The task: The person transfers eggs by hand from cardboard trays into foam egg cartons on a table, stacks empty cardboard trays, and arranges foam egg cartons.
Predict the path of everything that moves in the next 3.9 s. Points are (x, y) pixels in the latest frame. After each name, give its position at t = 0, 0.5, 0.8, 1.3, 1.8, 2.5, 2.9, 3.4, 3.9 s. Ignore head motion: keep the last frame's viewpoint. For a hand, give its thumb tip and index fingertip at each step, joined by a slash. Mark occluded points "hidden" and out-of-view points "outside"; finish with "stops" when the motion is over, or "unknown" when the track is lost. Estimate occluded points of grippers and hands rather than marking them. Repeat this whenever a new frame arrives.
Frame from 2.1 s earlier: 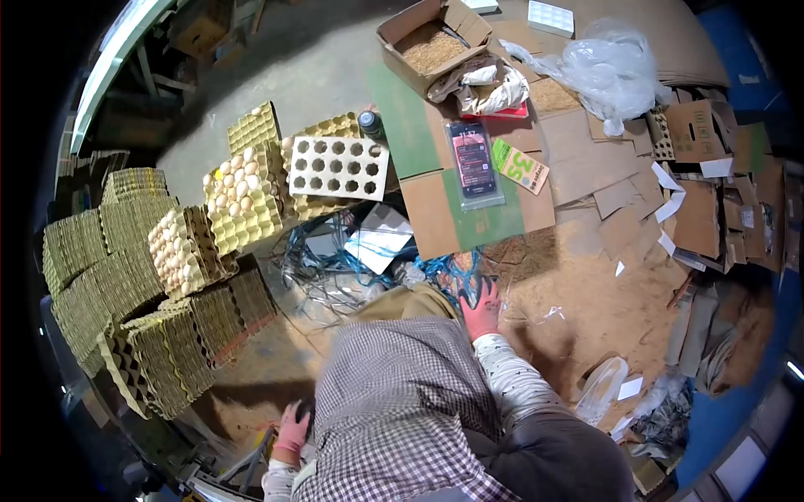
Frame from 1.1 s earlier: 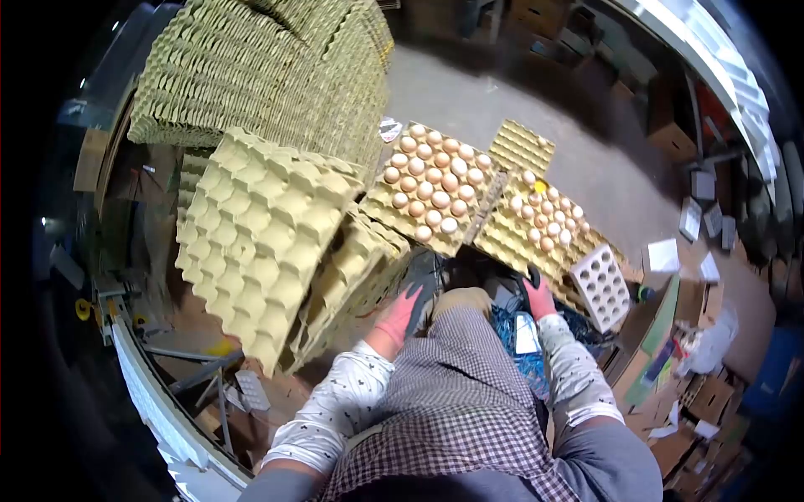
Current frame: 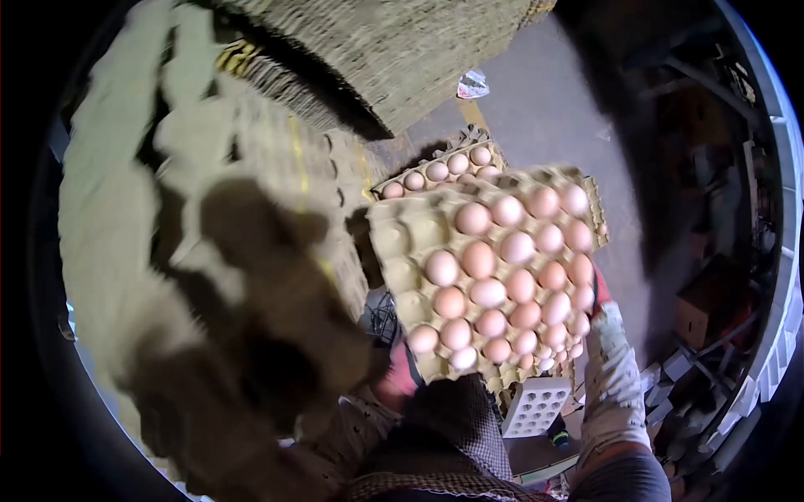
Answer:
cardboard egg tray: (484, 270) (340, 330) (184, 423) (126, 246) (96, 172) (90, 151) (97, 165) stops
pale egg: (462, 359) (282, 344) (210, 327) (143, 304) (97, 211) (90, 158) (87, 168) (78, 177) (81, 190)
brown egg: hidden hidden hidden hidden (94, 154) (90, 117) (87, 138) (85, 141) hidden
brown egg: hidden hidden hidden hidden (96, 166) (92, 125) (88, 144) (88, 145) hidden
brown egg: (422, 339) (248, 322) (188, 308) (133, 292) (94, 220) (85, 174) (87, 183) stops
brown egg: hidden hidden hidden hidden (95, 188) (90, 151) (87, 166) stops
pale egg: hidden hidden hidden hidden (92, 160) (88, 130) (88, 150) stops
brown egg: hidden hidden hidden hidden (86, 141) (80, 145) (85, 168) stops
brown egg: hidden hidden hidden hidden (87, 129) (80, 137) (86, 161) stops
left hand: (427, 309)/(457, 302) (305, 355)/(291, 297) (184, 431)/(177, 386) (131, 303)/(132, 283) (87, 219)/(95, 214) (81, 171)/(85, 172) (85, 178)/(80, 187) (77, 171)/(78, 176) (85, 183)/(81, 185)

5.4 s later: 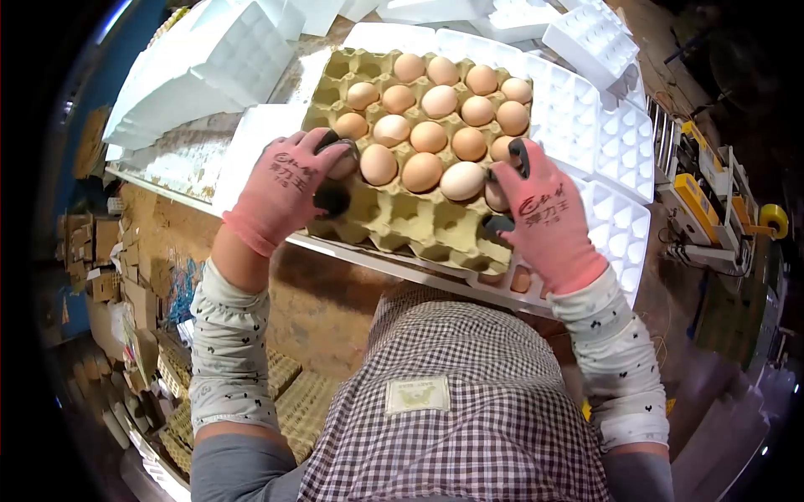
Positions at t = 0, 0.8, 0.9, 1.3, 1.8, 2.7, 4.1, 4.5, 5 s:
brown egg: (339, 161) (331, 96) (327, 96) (583, 266) hidden hidden hidden hidden hidden
brown egg: (378, 164) (351, 125) (348, 125) (597, 296) hidden hidden hidden hidden hidden
pale egg: (462, 181) (438, 150) (485, 178) (595, 261) hidden hidden hidden hidden hidden
left hand: (326, 201)/(344, 146) (318, 145)/(352, 104) (319, 137)/(342, 96) (585, 317)/(607, 280) (544, 243)/(555, 222) (368, 110)/(386, 78) (531, 203)/(542, 176) (525, 204)/(547, 160) (355, 35)/(370, 18)
right hand: (500, 219)/(503, 165) (422, 194)/(423, 147) (464, 175)/(481, 142) (592, 281)/(603, 250) (613, 263)/(618, 240) (511, 168)/(519, 121) (625, 252)/(637, 232) (629, 221)/(646, 196) (523, 91)/(527, 74)

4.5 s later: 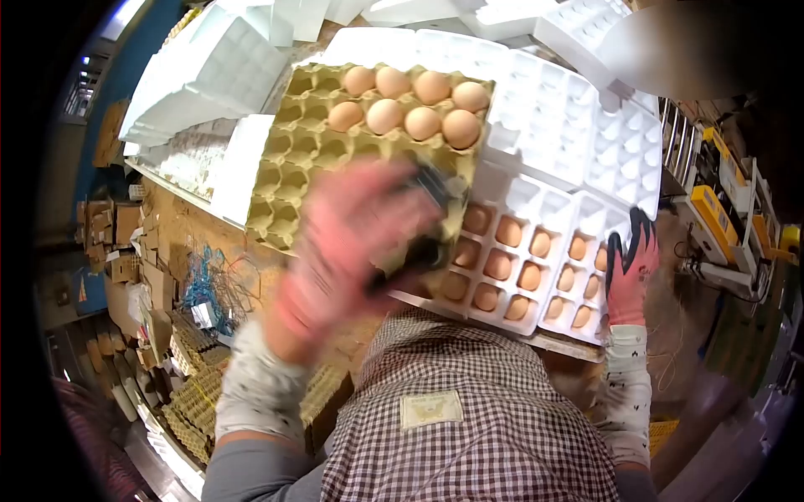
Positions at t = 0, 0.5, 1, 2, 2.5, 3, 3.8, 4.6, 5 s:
cardboard egg tray: (371, 169) (371, 169) (371, 169) (371, 169) (371, 169) (371, 169) (355, 175) (242, 153) (242, 153)
brown egg: (432, 87) (432, 87) (432, 87) (432, 87) (431, 88) (495, 93) hidden hidden hidden
brown egg: (470, 97) (470, 97) (470, 97) (470, 97) (470, 97) (497, 194) hidden hidden hidden
brown egg: hidden hidden hidden hidden hidden hidden hidden (263, 224) (280, 235)
pale egg: hidden hidden hidden hidden hidden hidden hidden (358, 258) (434, 252)
brown egg: hidden hidden hidden hidden hidden hidden hidden (403, 291) (446, 284)
left hand: (422, 241)/(433, 194) (287, 64)/(304, 43) (364, 74)/(389, 49) (569, 213)/(569, 177) (441, 92)/(465, 45) (484, 97)/(494, 54) (315, 284)/(329, 239) (255, 242)/(257, 205) (295, 259)/(296, 227)
right hand: (614, 245)/(637, 216) (439, 104)/(463, 79) (388, 122)/(403, 88) (613, 253)/(626, 224) (537, 165)/(545, 120) (491, 200)/(504, 177) (516, 188)/(532, 156) (380, 295)/(404, 246) (423, 282)/(446, 228)

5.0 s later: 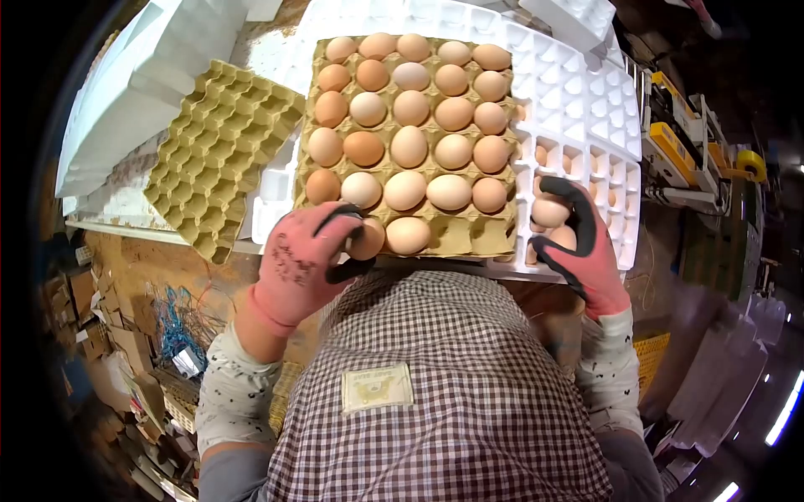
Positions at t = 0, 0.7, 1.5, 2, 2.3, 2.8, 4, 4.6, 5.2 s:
brown egg: (337, 232) (612, 124) hidden hidden hidden hidden hidden hidden hidden
brown egg: (364, 238) (618, 153) hidden hidden hidden hidden hidden hidden hidden
brown egg: (408, 235) (618, 158) hidden hidden hidden hidden hidden hidden hidden
pale egg: (549, 210) (618, 128) hidden hidden hidden hidden hidden hidden hidden
brown egg: (323, 187) (323, 187) (323, 187) (313, 195) (306, 169) (296, 127) hidden hidden hidden
pale egg: (361, 190) (361, 190) (361, 190) (361, 190) (362, 194) (322, 149) hidden hidden hidden
pale egg: (448, 192) (448, 192) (448, 192) (461, 193) (484, 169) (515, 137) hidden hidden hidden
dark brown egg: (363, 148) (363, 148) (363, 148) (363, 148) (363, 148) (363, 148) hidden (333, 98) (328, 102)
left hand: (359, 258)/(366, 216) (624, 178)/(632, 136) (639, 216)/(651, 177) (313, 222)/(313, 157) (343, 225)/(350, 170) (305, 181)/(321, 123) outside (353, 119)/(354, 78) (312, 134)/(334, 83)
right hand: (535, 242)/(545, 186) (618, 141)/(631, 122) (616, 146)/(621, 128) (458, 215)/(460, 155) (410, 218)/(398, 165) (497, 183)/(500, 131) (539, 60)/(544, 41) (471, 177)/(473, 126) (461, 132)/(462, 86)

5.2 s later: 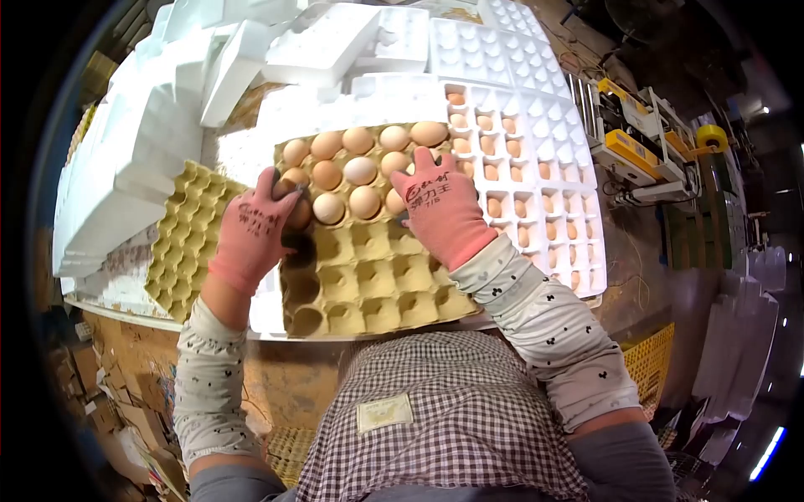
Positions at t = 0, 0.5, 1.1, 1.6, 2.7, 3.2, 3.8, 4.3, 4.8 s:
dark brown egg: (294, 207) (497, 94) hidden hidden hidden hidden hidden hidden hidden
brown egg: (295, 152) (295, 152) (295, 152) (295, 152) (295, 152) (295, 152) (295, 152) (295, 152) (276, 130)
left hand: (286, 240)/(295, 195) (504, 102)/(500, 78) (550, 122)/(552, 111) (328, 230)/(338, 181) (321, 181)/(310, 139) (562, 135)/(565, 119) (548, 74)/(547, 62) (266, 150)/(261, 110) (269, 129)/(276, 105)
right hand: (409, 217)/(402, 175) (557, 122)/(565, 106) (556, 112)/(563, 96) (442, 191)/(441, 143) (430, 165)/(437, 125) (584, 139)/(590, 126) (568, 122)/(576, 112) (468, 166)/(464, 121) (410, 142)/(416, 110)

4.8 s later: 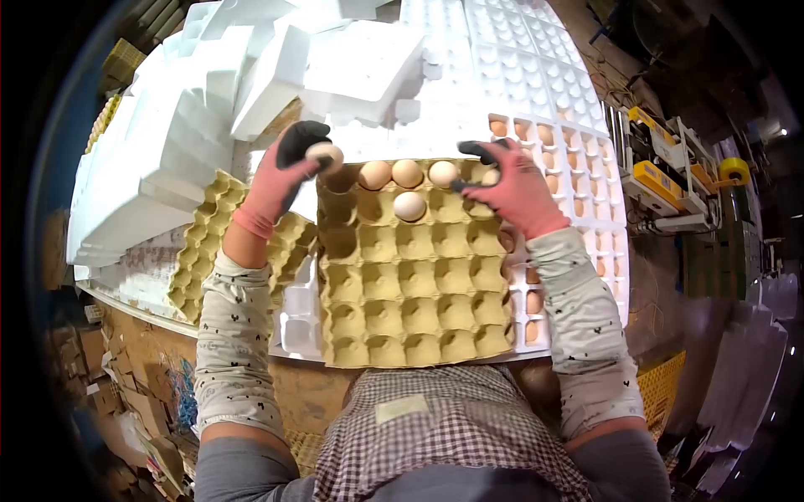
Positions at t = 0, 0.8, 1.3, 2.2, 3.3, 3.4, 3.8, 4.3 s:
cardboard egg tray: (415, 264) (415, 264) (415, 264) (274, 282) (215, 273) stops
brown egg: (323, 157) (494, 69) hidden hidden hidden hidden hidden hidden
brown egg: (485, 177) (524, 104) hidden hidden hidden hidden hidden hidden
pale egg: (410, 206) (410, 206) (339, 205) (242, 209) (200, 233) stops
left hand: (318, 158)/(324, 132) (501, 74)/(494, 59) (509, 73)/(506, 61) (191, 355)/(180, 326) (370, 352)/(371, 330) (380, 349)/(390, 323) (426, 332)/(411, 286) (534, 82)/(533, 68)
right hand: (463, 185)/(470, 150) (530, 109)/(538, 98) (533, 84)/(537, 71) (429, 336)/(423, 269) (445, 348)/(439, 322) (448, 340)/(444, 319) (587, 273)/(586, 246) (595, 107)/(603, 97)

